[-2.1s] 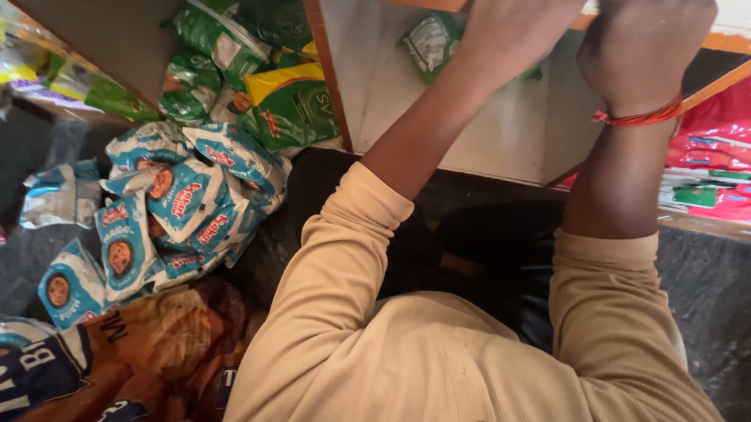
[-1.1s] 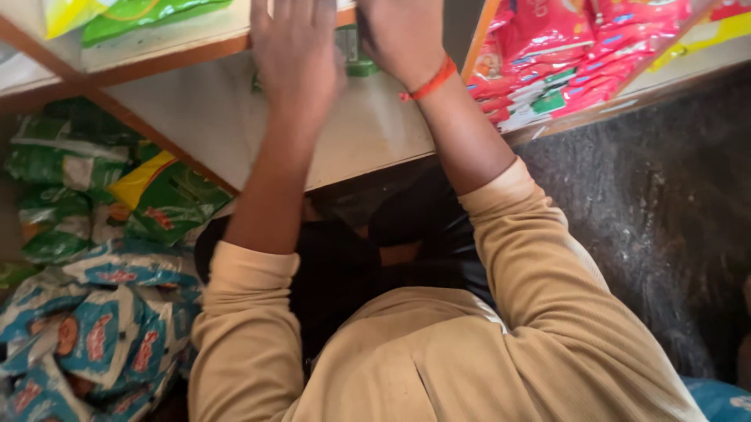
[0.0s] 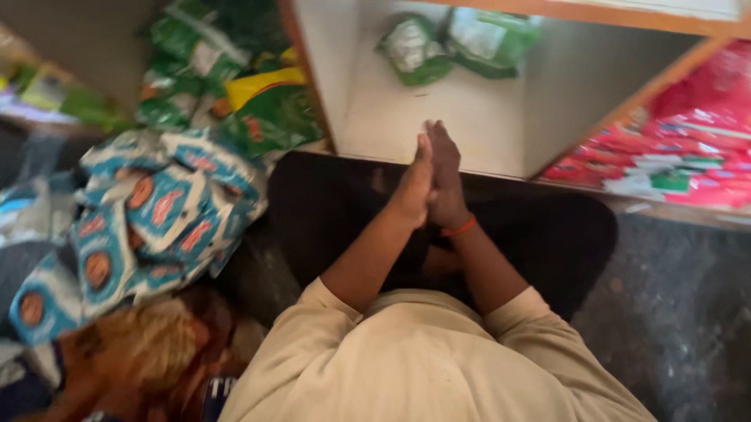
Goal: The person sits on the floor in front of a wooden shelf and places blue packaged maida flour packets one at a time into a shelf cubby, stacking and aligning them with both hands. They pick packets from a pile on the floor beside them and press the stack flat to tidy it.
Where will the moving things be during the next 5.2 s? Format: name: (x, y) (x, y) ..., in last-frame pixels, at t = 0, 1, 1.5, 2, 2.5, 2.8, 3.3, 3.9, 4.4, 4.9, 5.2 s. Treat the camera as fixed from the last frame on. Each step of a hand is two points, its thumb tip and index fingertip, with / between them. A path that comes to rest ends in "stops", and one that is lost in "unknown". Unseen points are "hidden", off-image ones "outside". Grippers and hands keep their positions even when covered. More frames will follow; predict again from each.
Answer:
blue maida flour packet: (211, 159) (201, 146) (395, 139) (447, 137) (439, 134) (441, 134) (444, 152) stops
left hand: (433, 144)/(442, 126) (233, 178)/(189, 175) (393, 153)/(375, 116) (453, 137)/(444, 109) (376, 66)/(386, 55) (381, 63)/(390, 55) (449, 137)/(445, 118) (440, 142)/(433, 113) (439, 141)/(429, 107) (413, 97)/(411, 84) (394, 81)/(395, 70)
right hand: (422, 184)/(427, 134) (218, 153)/(219, 131) (416, 161)/(421, 145) (469, 94)/(484, 68) unknown

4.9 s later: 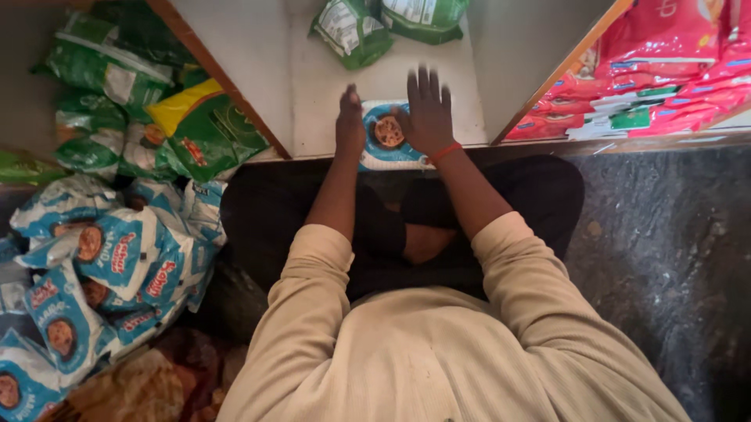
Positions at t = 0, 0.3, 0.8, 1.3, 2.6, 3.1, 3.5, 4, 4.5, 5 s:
green packet with white label: (351, 32) (351, 32) (351, 32) (353, 41) (323, 166) outside hidden hidden hidden hidden
light green packet with white label: (422, 16) (422, 16) (422, 16) (422, 16) (426, 73) (663, 7) hidden hidden hidden hidden
left hand: (356, 82)/(353, 68) (332, 69)/(331, 56) (351, 71)/(332, 54) (359, 33)/(333, 39) (254, 149)/(288, 144) outside unknown
right hand: (389, 111)/(407, 72) (362, 115)/(371, 79) (368, 110)/(382, 72) (384, 117)/(397, 93) (435, 58)/(444, 54) (724, 59)/outside unknown

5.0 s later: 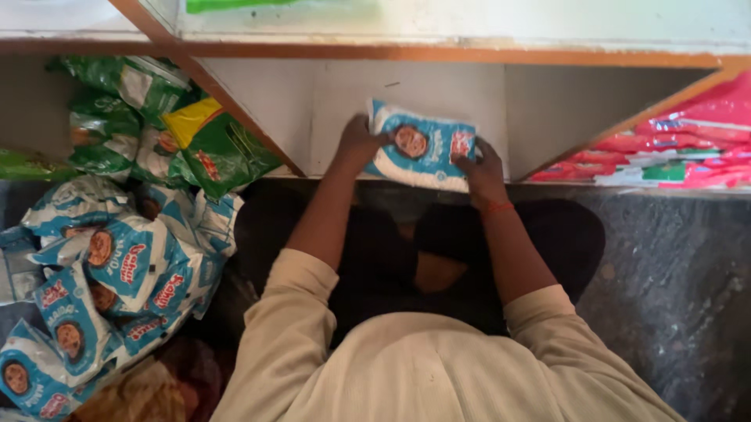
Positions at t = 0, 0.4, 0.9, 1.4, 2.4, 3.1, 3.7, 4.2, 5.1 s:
blue maida flour packet: (422, 147) (400, 116) (364, 65) stops
blue maida flour packet: (121, 257) (121, 257) (131, 251) (123, 249) (446, 204) (421, 157) (430, 158) stops
left hand: (393, 131)/(377, 119) (356, 94)/(334, 60) (187, 246)/(133, 230) (139, 240)/(114, 239) (426, 217)/(405, 143) (455, 126)/(427, 74) (390, 119)/(392, 102) (376, 112)/(385, 113) (428, 202)/(431, 143)
right hand: (454, 152)/(465, 129) (390, 31)/(403, 4) (410, 169)/(409, 142) (435, 206)/(432, 184) (477, 183)/(434, 142) (524, 137)/(525, 115) (406, 136)/(428, 101) (384, 158)/(391, 121) (444, 148)/(461, 123)

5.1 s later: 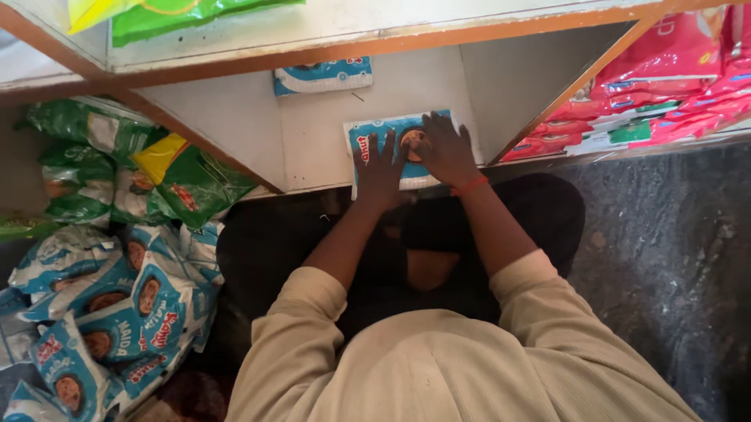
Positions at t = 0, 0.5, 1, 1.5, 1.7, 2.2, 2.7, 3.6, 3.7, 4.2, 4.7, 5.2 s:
blue maida flour packet: (401, 152) (419, 107) (422, 96) (417, 98) (405, 142) (414, 152) (457, 62) (444, 75) (442, 76) (435, 83) (427, 79) (418, 75)
left hand: (411, 199)/(404, 141) (432, 144)/(427, 92) (443, 122)/(435, 73) (399, 114)/(389, 105) (391, 169)/(386, 159) (396, 188)/(389, 157) (328, 160)/(324, 142) (371, 180)/(368, 165) (374, 181)/(371, 166) (386, 188)/(379, 170) (393, 70)/(379, 49) (387, 136)/(384, 112)
right hand: (417, 144)/(430, 118) (475, 147)/(481, 125) (456, 153)/(456, 137) (458, 135)/(449, 128) (455, 159)/(442, 163) (437, 159)/(425, 145) (444, 26)/(431, 22) (351, 68)/(349, 47) (357, 73)/(354, 52) (360, 71)/(356, 42) (382, 65)/(391, 33) (373, 91)/(387, 45)

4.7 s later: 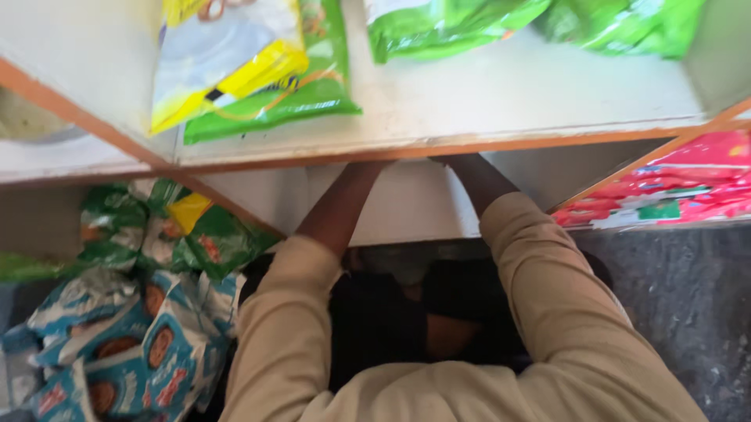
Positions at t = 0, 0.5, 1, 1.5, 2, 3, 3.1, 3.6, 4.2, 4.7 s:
blue maida flour packet: (168, 363) (168, 363) (170, 344) (171, 354) (189, 320) (403, 218) (402, 218) (398, 211) stops
left hand: (420, 136)/(407, 116) (411, 197)/(408, 173) (226, 311)/(178, 314) (204, 313)/(159, 301) (167, 349)/(155, 296) (352, 191)/(340, 168) (373, 194)/(360, 171) (432, 204)/(405, 177) (412, 202)/(392, 178) (409, 199)/(395, 176)
right hand: (408, 129)/(418, 100) (399, 153)/(414, 113) (384, 315)/(361, 279) (418, 286)/(410, 254) (427, 296)/(413, 263) (398, 243)/(385, 211) (388, 256)/(386, 219) (411, 209)/(415, 175) (399, 207)/(405, 181) (400, 207)/(404, 182)

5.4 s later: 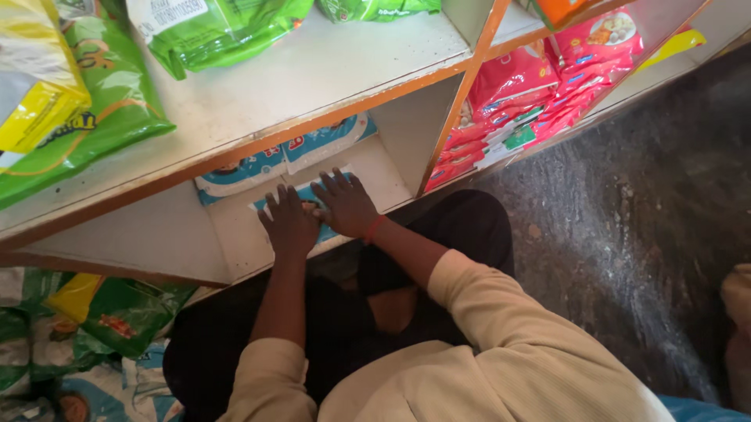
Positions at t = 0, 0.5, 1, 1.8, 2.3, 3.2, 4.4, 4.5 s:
blue maida flour packet: (329, 141) (329, 141) (329, 141) (329, 141) (329, 141) (328, 139) (325, 125) (325, 125)
blue maida flour packet: (307, 211) (312, 215) (316, 211) (316, 216) (317, 214) (320, 215) (326, 215) (329, 215)
left hand: (317, 214)/(287, 186) (309, 203)/(282, 179) (318, 208)/(287, 181) (320, 200)/(297, 176) (318, 205)/(301, 185) (253, 147)/(205, 140) (304, 220)/(266, 220) (309, 221)/(272, 222)
right hand: (320, 215)/(315, 185) (322, 199)/(314, 168) (322, 203)/(317, 173) (324, 200)/(319, 177) (328, 206)/(318, 183) (310, 135)/(318, 114) (356, 239)/(353, 233) (355, 240)/(350, 240)

